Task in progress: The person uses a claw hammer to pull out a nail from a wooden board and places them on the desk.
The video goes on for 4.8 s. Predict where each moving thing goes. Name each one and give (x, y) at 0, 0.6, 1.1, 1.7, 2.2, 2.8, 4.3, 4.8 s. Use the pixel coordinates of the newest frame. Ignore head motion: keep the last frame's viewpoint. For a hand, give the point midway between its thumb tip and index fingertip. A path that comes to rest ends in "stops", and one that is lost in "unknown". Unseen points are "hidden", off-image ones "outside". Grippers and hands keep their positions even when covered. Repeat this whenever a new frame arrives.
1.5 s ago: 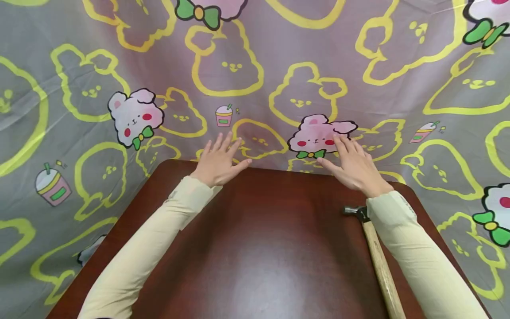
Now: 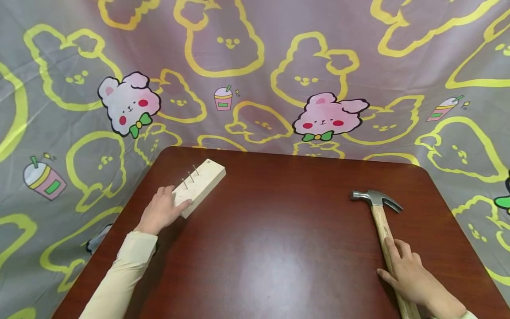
pale wooden board: (198, 186) (198, 186) (201, 181) (204, 184) (213, 186) (249, 195) (274, 205) (275, 205)
metal nail: (196, 170) (196, 170) (196, 169) (199, 170) (211, 172) (252, 185) (280, 195) (280, 195)
metal nail: (191, 176) (191, 176) (191, 176) (193, 176) (204, 178) (242, 187) (270, 196) (270, 196)
left hand: (179, 195) (184, 196) (185, 201) (185, 196) (194, 196) (226, 201) (252, 207) unknown
right hand: (382, 251) (384, 254) (383, 253) (384, 254) (384, 254) (383, 252) (398, 273) (399, 282)

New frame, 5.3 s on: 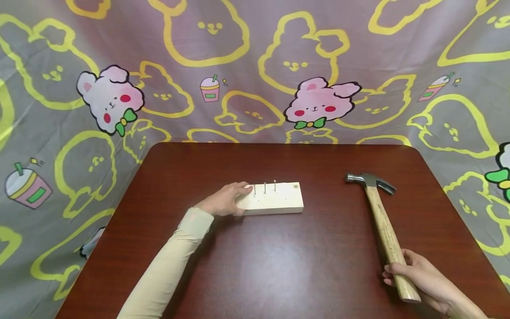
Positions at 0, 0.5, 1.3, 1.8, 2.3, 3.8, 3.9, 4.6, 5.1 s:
claw hammer with wooden handle: (383, 225) (381, 225) (376, 224) (376, 212) (375, 210) (315, 232) (315, 232) (311, 234) (316, 227)
pale wooden board: (270, 198) (268, 198) (260, 202) (262, 202) (263, 209) stops
left hand: (247, 200) (247, 200) (246, 200) (247, 199) (250, 195) (299, 184) (298, 185) (288, 186) (272, 185)
right hand: (387, 262) (377, 254) (373, 255) (371, 250) (371, 249) (331, 281) (330, 281) (338, 270) (352, 242)

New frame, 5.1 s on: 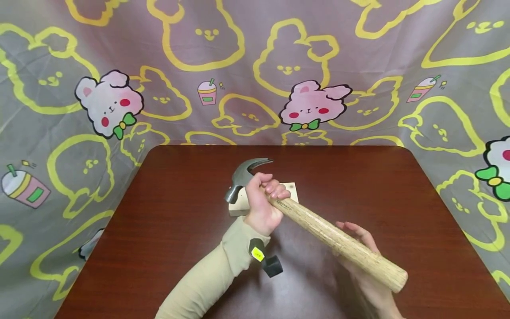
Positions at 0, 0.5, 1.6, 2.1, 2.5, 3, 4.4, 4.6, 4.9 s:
claw hammer with wooden handle: (309, 222) (315, 224) (364, 194) (366, 183) (348, 170) (316, 162) (292, 154) (290, 152) (286, 151)
pale wooden board: (245, 202) (245, 202) (245, 202) (262, 198) (264, 198) stops
left hand: (267, 183) (267, 188) (296, 251) (239, 201) (247, 198) (249, 197) stops
right hand: (344, 237) (359, 233) (453, 194) (442, 163) (364, 146) (311, 129) (273, 121) (272, 121) (269, 120)

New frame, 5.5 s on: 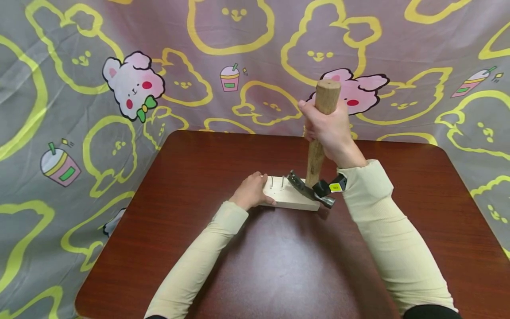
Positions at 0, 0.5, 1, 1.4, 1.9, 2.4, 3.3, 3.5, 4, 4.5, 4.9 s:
claw hammer with wooden handle: (318, 147) (326, 150) (332, 152) (332, 153) (358, 156) (356, 157) (374, 172) (379, 176) (385, 181) (383, 180) (379, 180)
metal nail: (292, 178) (292, 178) (292, 178) (292, 179) (298, 179) (298, 179) (302, 183) (297, 189) (291, 193) (290, 192) (274, 182)
left hand: (271, 190) (270, 190) (270, 190) (271, 191) (272, 189) (272, 189) (278, 186) (290, 191) (290, 205) (292, 197) (274, 189)
right hand: (303, 109) (320, 115) (328, 120) (330, 122) (373, 127) (367, 130) (387, 145) (397, 151) (404, 159) (401, 159) (396, 157)

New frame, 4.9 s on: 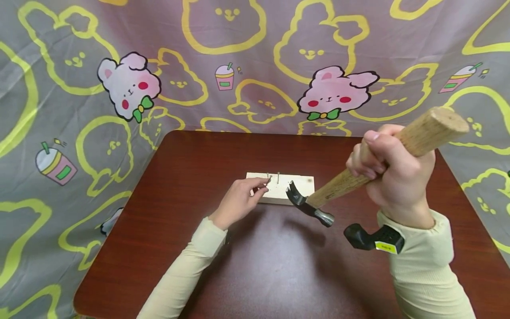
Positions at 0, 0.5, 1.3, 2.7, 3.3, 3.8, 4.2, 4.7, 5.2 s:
claw hammer with wooden handle: (363, 172) (359, 172) (354, 171) (326, 152) (311, 146) (300, 144) (295, 141) (295, 141) (308, 141)
metal nail: (269, 179) (225, 190) (212, 205) (210, 210) stops
left hand: (268, 186) (223, 197) (206, 213) (263, 186) (267, 190) stops
right hand: (379, 150) (373, 148) (363, 144) (316, 125) (298, 119) (283, 115) (278, 114) (278, 112) (296, 114)

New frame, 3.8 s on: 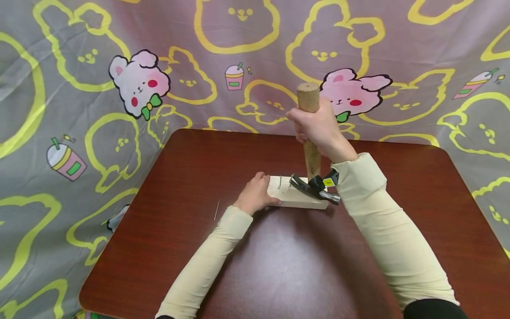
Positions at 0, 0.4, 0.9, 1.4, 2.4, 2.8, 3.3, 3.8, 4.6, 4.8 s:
claw hammer with wooden handle: (312, 146) (307, 144) (307, 143) (321, 144) (326, 147) (330, 148) (350, 149) (366, 155) (371, 150) (371, 151)
metal nail: (290, 182) (290, 182) (290, 182) (290, 182) (291, 178) (292, 178) (295, 178) (302, 179) (307, 176) (307, 178)
right hand: (296, 117) (290, 115) (290, 114) (310, 116) (324, 120) (326, 119) (358, 118) (385, 126) (387, 119) (385, 120)

